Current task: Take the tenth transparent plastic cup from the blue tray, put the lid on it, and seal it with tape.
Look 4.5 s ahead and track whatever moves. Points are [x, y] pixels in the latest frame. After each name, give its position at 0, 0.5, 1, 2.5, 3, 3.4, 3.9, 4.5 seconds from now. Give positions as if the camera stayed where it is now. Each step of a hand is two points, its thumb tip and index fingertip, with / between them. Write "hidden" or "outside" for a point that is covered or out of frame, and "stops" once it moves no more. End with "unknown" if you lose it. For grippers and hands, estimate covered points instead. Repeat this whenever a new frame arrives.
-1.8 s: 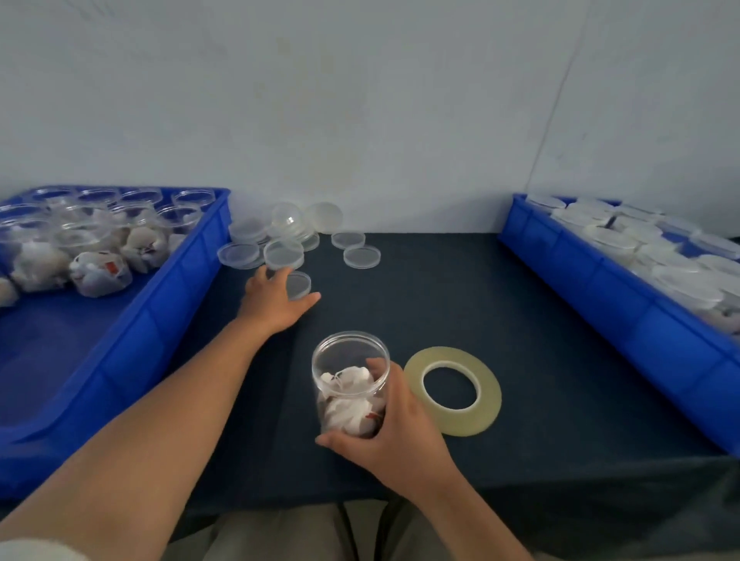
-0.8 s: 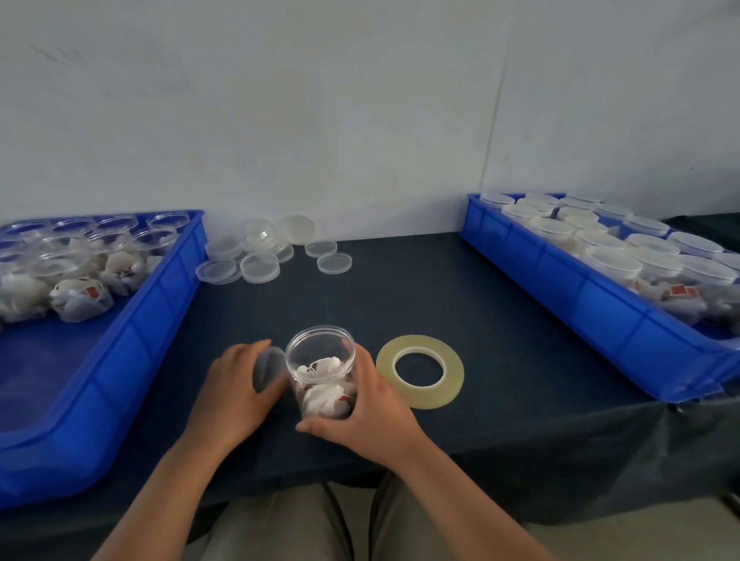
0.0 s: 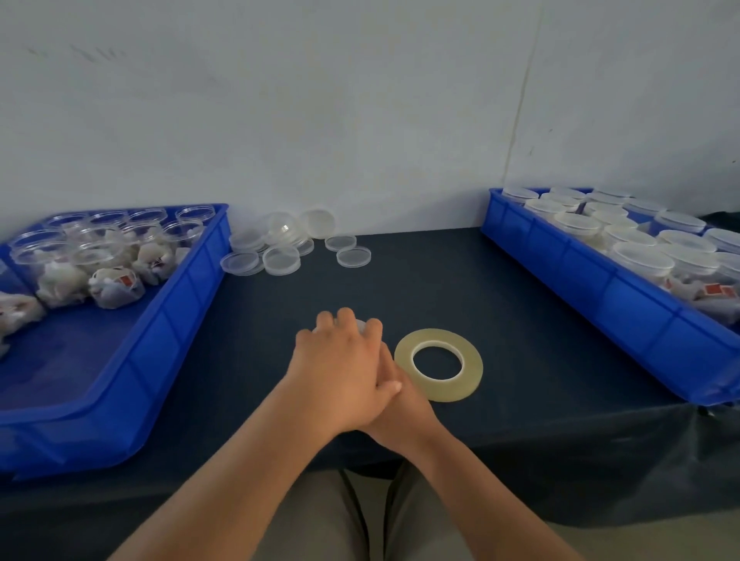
clear plastic cup with tea bags: [355, 383] [348, 392] [342, 380] hidden hidden hidden [343, 385] [341, 373]
round translucent plastic lid: [356, 326] [352, 348] [339, 347] [375, 350] [369, 356] [356, 350] [337, 354] [340, 338]
yellowish tape roll: [438, 364] [438, 364] [438, 364] [438, 364] [438, 364] [438, 364] [438, 364] [433, 382]
left hand: [402, 376]/[373, 325] [390, 366]/[387, 367] [366, 385]/[331, 303] [385, 347]/[370, 339] [392, 358]/[381, 337] [385, 353]/[339, 302] [374, 381]/[312, 311] [361, 376]/[311, 325]
right hand: [337, 399]/[346, 353] [323, 412]/[338, 371] [318, 413]/[337, 350] [345, 432]/[349, 394] [335, 417]/[346, 378] [334, 423]/[346, 371] [324, 430]/[361, 326] [422, 402]/[435, 405]

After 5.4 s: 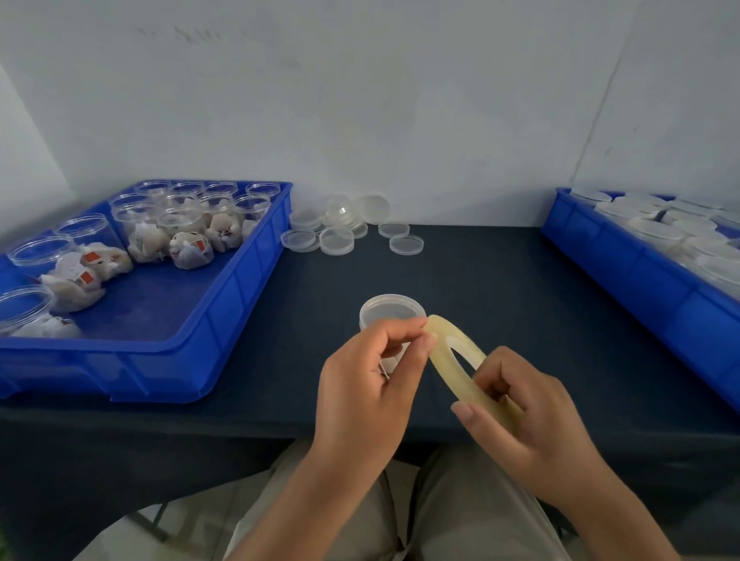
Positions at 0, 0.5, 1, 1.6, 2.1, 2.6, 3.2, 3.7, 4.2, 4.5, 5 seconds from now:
clear plastic cup with tea bags: [392, 350] [392, 350] [392, 350] [408, 367] [423, 377] [422, 377] [411, 373] [410, 383] [415, 378] [411, 369] [400, 377]
round translucent plastic lid: [392, 313] [392, 313] [392, 313] [420, 327] [436, 338] [437, 341] [424, 331] [429, 339] [431, 338] [426, 332] [424, 338]
yellowish tape roll: [472, 370] [459, 390] [453, 363] [473, 362] [482, 366] [484, 377] [492, 390] [482, 364] [482, 374] [474, 372] [470, 367]
left hand: [424, 335]/[424, 324] [437, 355]/[436, 358] [424, 346]/[435, 345] [426, 356]/[409, 321] [438, 364]/[410, 298] [465, 382]/[425, 320] [423, 336]/[408, 303] [408, 323]/[423, 314] [415, 328]/[410, 306] [439, 332]/[408, 304] [402, 311]/[417, 317]
right hand: [452, 405]/[475, 402] [439, 388]/[432, 352] [460, 377]/[437, 389] [463, 371]/[450, 391] [463, 370]/[465, 402] [456, 373]/[451, 392] [466, 385]/[446, 358] [465, 364]/[456, 334] [456, 362]/[450, 333] [447, 373]/[450, 332] [453, 367]/[443, 335]

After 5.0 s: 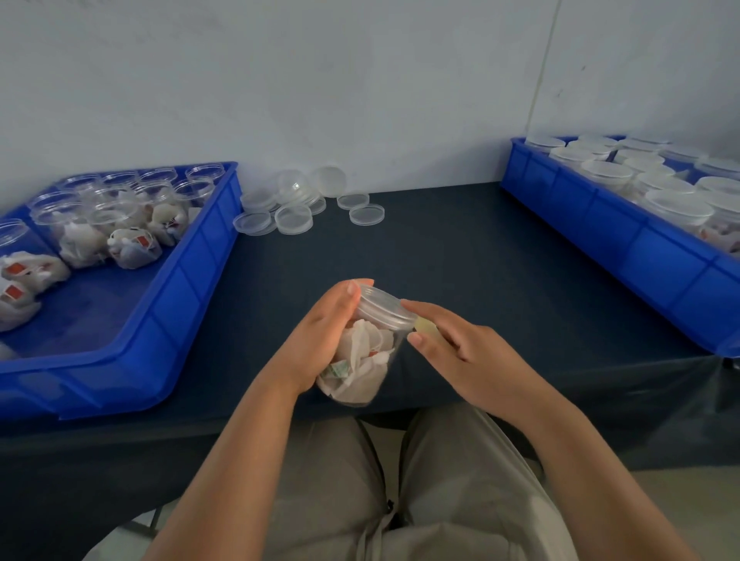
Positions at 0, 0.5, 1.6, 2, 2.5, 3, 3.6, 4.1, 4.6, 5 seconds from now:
clear plastic cup with tea bags: [364, 350] [371, 338] [373, 332] [364, 337] [369, 344] [364, 336] [365, 346] [368, 338] [356, 346] [366, 349]
round translucent plastic lid: [384, 308] [382, 307] [387, 300] [381, 298] [385, 304] [378, 297] [390, 306] [381, 307] [368, 301] [394, 311]
yellowish tape roll: [429, 331] [432, 343] [434, 334] [432, 334] [433, 336] [425, 334] [438, 335] [427, 347] [415, 327] [446, 333]
left hand: [356, 284]/[376, 287] [410, 318]/[361, 282] [399, 311]/[367, 276] [375, 289]/[375, 281] [363, 290]/[361, 269] [375, 295]/[367, 277] [369, 278]/[396, 293] [402, 322]/[364, 278] [347, 282]/[372, 289] [374, 275]/[400, 295]
right hand: [415, 333]/[403, 302] [407, 337]/[400, 315] [413, 332]/[409, 308] [411, 340]/[410, 297] [410, 335]/[407, 310] [410, 341]/[413, 296] [418, 335]/[409, 303] [404, 344]/[401, 314] [403, 340]/[401, 299] [423, 339]/[412, 298]

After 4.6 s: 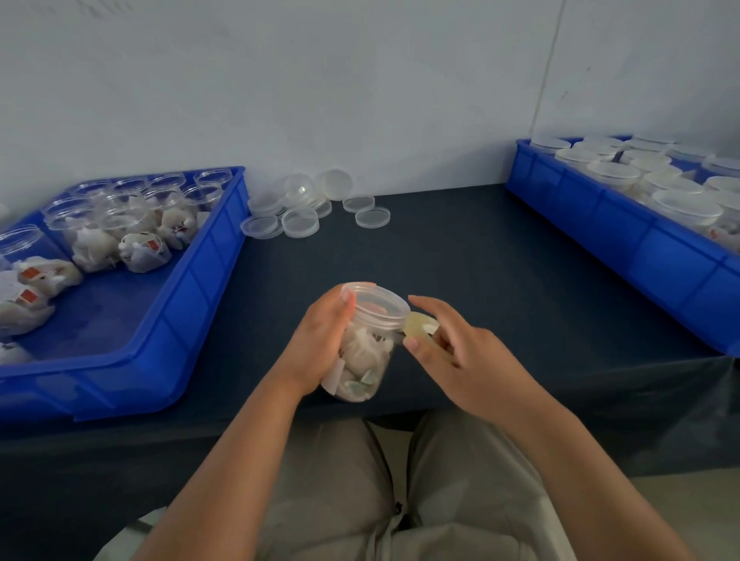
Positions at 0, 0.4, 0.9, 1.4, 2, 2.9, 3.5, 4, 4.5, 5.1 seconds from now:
clear plastic cup with tea bags: [365, 347] [375, 350] [386, 335] [370, 339] [375, 341] [374, 331] [391, 355] [366, 344] [365, 344] [357, 345]
round translucent plastic lid: [377, 303] [403, 313] [395, 306] [379, 298] [382, 300] [379, 295] [397, 317] [365, 297] [363, 299] [355, 298]
yellowish tape roll: [423, 329] [454, 334] [445, 340] [434, 325] [442, 326] [429, 314] [495, 327] [458, 322] stops
left hand: [355, 284]/[380, 291] [383, 277]/[408, 297] [424, 325]/[379, 275] [386, 300]/[368, 271] [404, 321]/[366, 273] [414, 314]/[358, 269] [418, 337]/[373, 288] [380, 311]/[351, 278] [374, 308]/[352, 279] [353, 302]/[347, 277]
right hand: [412, 341]/[408, 300] [432, 340]/[420, 300] [421, 337]/[416, 307] [418, 338]/[402, 344] [419, 331]/[410, 337] [419, 311]/[402, 319] [442, 315]/[435, 316] [414, 338]/[413, 320] [385, 313]/[385, 283] [394, 292]/[377, 279]

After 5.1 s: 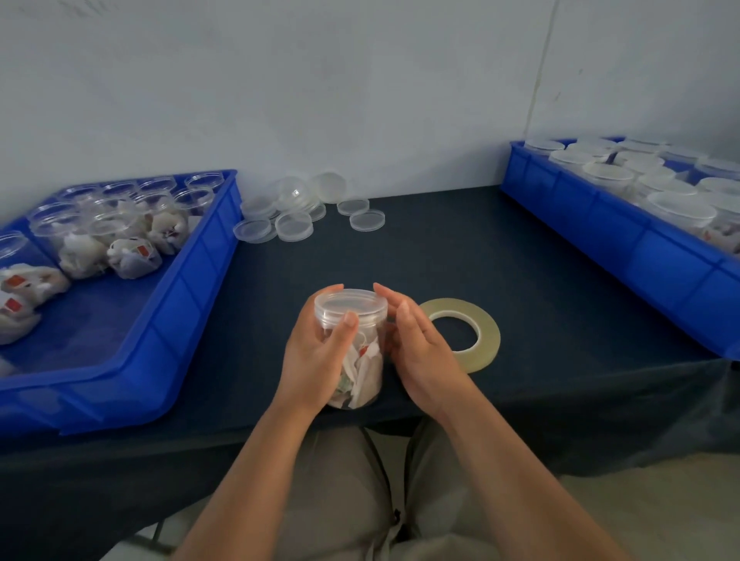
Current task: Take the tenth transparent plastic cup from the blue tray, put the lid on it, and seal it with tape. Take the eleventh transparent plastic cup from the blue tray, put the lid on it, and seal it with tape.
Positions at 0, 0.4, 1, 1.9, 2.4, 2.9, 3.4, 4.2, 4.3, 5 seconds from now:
clear plastic cup with tea bags: [353, 353] [350, 352] [368, 354] outside [735, 227] [736, 223] [694, 222] [712, 227] [715, 228] hidden
round translucent plastic lid: [350, 305] [346, 304] [367, 306] outside outside [738, 211] [699, 210] [710, 209] [712, 209] hidden
left hand: [348, 309]/[342, 283] [343, 306]/[338, 282] [326, 293]/[353, 275] [340, 322]/[358, 325] [347, 324]/[366, 328] [346, 329]/[364, 331] [350, 326]/[359, 329] [350, 327]/[368, 331] [351, 327]/[369, 331] [335, 320]/[354, 337]
right hand: [390, 299]/[372, 285] [372, 311]/[367, 285] [341, 333]/[365, 277] [715, 164]/outside [702, 236]/outside [701, 226]/[733, 195] [680, 207]/[716, 208] [618, 185]/[658, 177] [557, 204]/[594, 222] [391, 344]/[412, 366]

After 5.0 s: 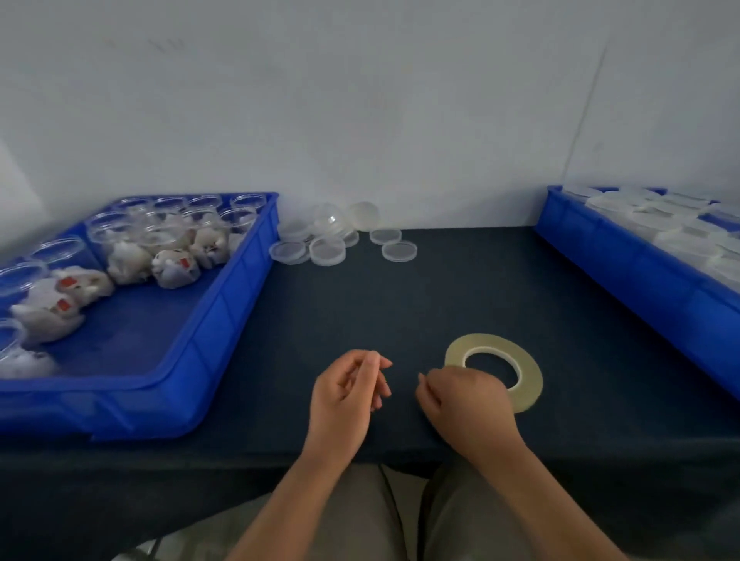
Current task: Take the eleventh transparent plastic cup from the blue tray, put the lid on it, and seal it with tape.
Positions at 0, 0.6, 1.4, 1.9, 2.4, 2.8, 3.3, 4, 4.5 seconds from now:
clear plastic cup with tea bags: [16, 355] [16, 355] [86, 271] [361, 343] [376, 339] [377, 337] [377, 339] [378, 346] [380, 354]
round translucent plastic lid: [327, 248] [327, 248] [327, 248] [327, 248] [327, 248] [325, 258] [318, 261] [310, 352] [363, 315]
round translucent plastic lid: [327, 256] [327, 256] [327, 256] [327, 256] [327, 256] [329, 265] [307, 278] stops
left hand: [371, 354]/[389, 373] [140, 277]/[125, 290] [96, 264]/[124, 254] [380, 359]/[372, 356] [337, 271]/[336, 263] [330, 268]/[330, 262] [297, 249]/[306, 236] [344, 354]/[296, 323] [387, 321]/[366, 283]
right hand: [421, 381]/[444, 408] [422, 382]/[446, 410] [423, 380]/[449, 408] [355, 402]/[398, 316] [347, 385]/[386, 316] [345, 387]/[384, 316] [346, 383]/[384, 319] [349, 381]/[386, 320] [348, 379]/[387, 312]

